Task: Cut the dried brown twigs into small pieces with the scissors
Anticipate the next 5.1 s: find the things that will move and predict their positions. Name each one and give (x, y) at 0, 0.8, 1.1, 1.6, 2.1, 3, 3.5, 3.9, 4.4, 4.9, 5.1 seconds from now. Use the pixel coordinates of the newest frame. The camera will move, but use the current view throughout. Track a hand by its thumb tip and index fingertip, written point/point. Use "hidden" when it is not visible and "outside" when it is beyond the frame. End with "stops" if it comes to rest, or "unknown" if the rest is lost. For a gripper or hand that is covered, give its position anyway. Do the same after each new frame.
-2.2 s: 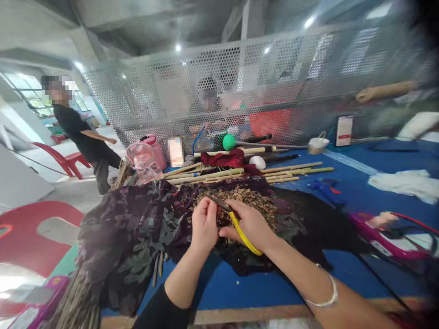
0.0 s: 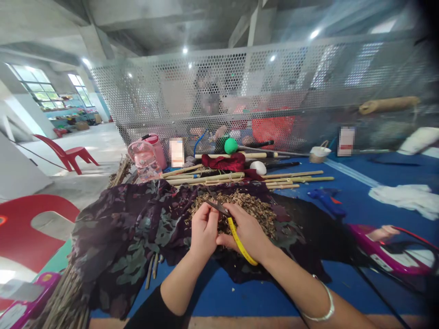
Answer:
right hand: (215, 235)/(219, 206) (215, 245)/(218, 205) (217, 246)/(218, 205) (217, 245)/(219, 206) (216, 231)/(220, 213) (216, 231)/(220, 207) (215, 232)/(220, 211) (216, 227)/(221, 214) (216, 234)/(220, 207) stops

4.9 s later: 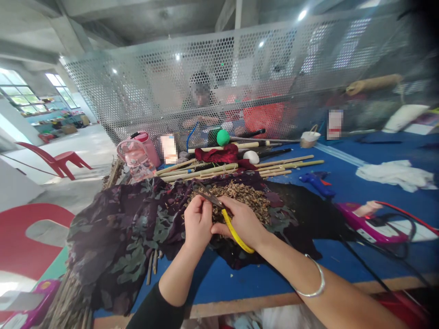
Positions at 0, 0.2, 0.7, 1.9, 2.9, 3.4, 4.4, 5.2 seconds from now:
scissors with yellow and red handles: (224, 211) (223, 211) (235, 200) (238, 194) (234, 196) (234, 197) (227, 206) (223, 210)
left hand: (208, 199)/(214, 203) (207, 199)/(213, 206) (191, 195)/(192, 205) (184, 198)/(181, 189) (166, 208)/(166, 203) (166, 204)/(167, 204) (203, 195)/(203, 199) (209, 199)/(210, 203)
right hand: (211, 227)/(213, 202) (211, 226)/(214, 206) (233, 202)/(223, 205) (240, 193)/(226, 196) (235, 197)/(223, 199) (235, 198)/(223, 199) (214, 219)/(222, 195) (212, 221)/(219, 200)

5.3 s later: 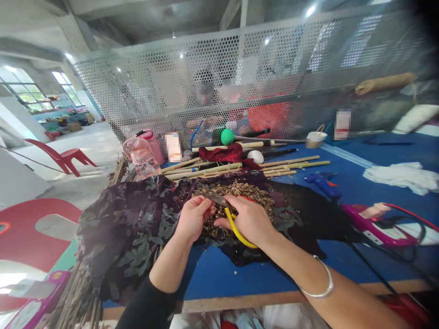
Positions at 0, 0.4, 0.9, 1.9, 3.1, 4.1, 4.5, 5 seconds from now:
left hand: (215, 198)/(214, 204) (187, 197)/(188, 192) (183, 200)/(184, 197) (201, 192)/(196, 185) (212, 197)/(214, 198) (212, 198)/(215, 204) (195, 201)/(193, 202) (175, 205)/(177, 199)
right hand: (217, 218)/(223, 199) (220, 217)/(226, 197) (224, 208)/(229, 191) (222, 210)/(227, 192) (220, 214)/(221, 199) (218, 220)/(220, 203) (222, 211)/(226, 196) (222, 213)/(226, 194)

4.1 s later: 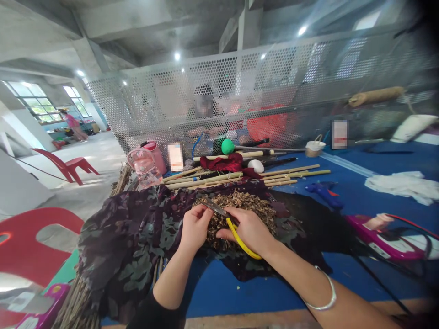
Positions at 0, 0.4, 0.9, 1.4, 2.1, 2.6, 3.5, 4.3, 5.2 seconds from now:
left hand: (213, 209)/(216, 214) (196, 211)/(195, 212) (177, 215)/(178, 209) (190, 210)/(194, 205) (201, 215)/(204, 212) (201, 208)/(203, 209) (213, 207)/(212, 211) (214, 209)/(215, 214) (205, 216)/(207, 212)
right hand: (219, 231)/(221, 213) (223, 222)/(228, 205) (224, 224)/(227, 204) (224, 220)/(228, 204) (225, 220)/(227, 204) (224, 221)/(227, 205) (219, 231)/(222, 208) (216, 233)/(217, 213) (224, 221)/(226, 209)

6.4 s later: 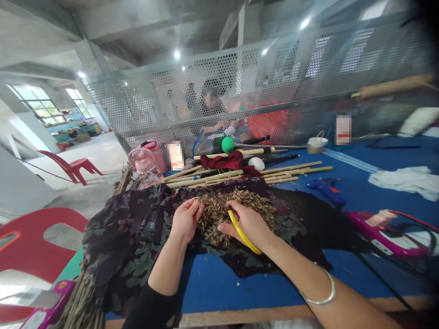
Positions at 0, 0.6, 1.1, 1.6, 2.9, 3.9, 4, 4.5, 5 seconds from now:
scissors with yellow and red handles: (231, 214) (226, 219) (226, 221) (225, 220) (226, 219) (235, 218) (238, 213) (238, 208) (237, 213)
left hand: (201, 200)/(198, 200) (209, 206)/(204, 203) (208, 204)/(204, 206) (209, 204)/(205, 204) (208, 204)/(198, 199) (190, 208)/(191, 206) (187, 210)/(190, 205) (177, 212)/(176, 207) (186, 204)/(188, 202)
right hand: (221, 224)/(225, 206) (216, 233)/(219, 210) (215, 229)/(219, 216) (214, 225)/(221, 221) (216, 227)/(222, 216) (222, 226)/(228, 218) (225, 219)/(228, 213) (227, 215)/(228, 208) (225, 219)/(226, 212)

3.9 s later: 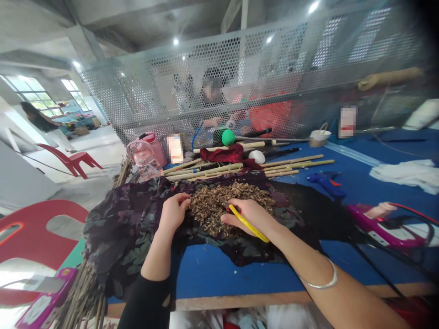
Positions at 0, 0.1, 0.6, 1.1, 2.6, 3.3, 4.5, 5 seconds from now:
scissors with yellow and red handles: (235, 210) (238, 205) (238, 200) (237, 204) (236, 207) (235, 208) (245, 194) (242, 198)
left hand: (190, 200)/(191, 199) (187, 202)/(189, 198) (177, 204)/(176, 199) (185, 196)/(187, 194) (189, 200)/(190, 194) (183, 195)/(185, 193) (212, 216)/(211, 207) (203, 223)/(206, 221)
right hand: (222, 217)/(227, 210) (224, 211)/(228, 205) (226, 207)/(227, 200) (224, 210)/(226, 204) (223, 214)/(225, 206) (222, 215)/(224, 206) (232, 199)/(234, 194) (230, 202)/(231, 196)

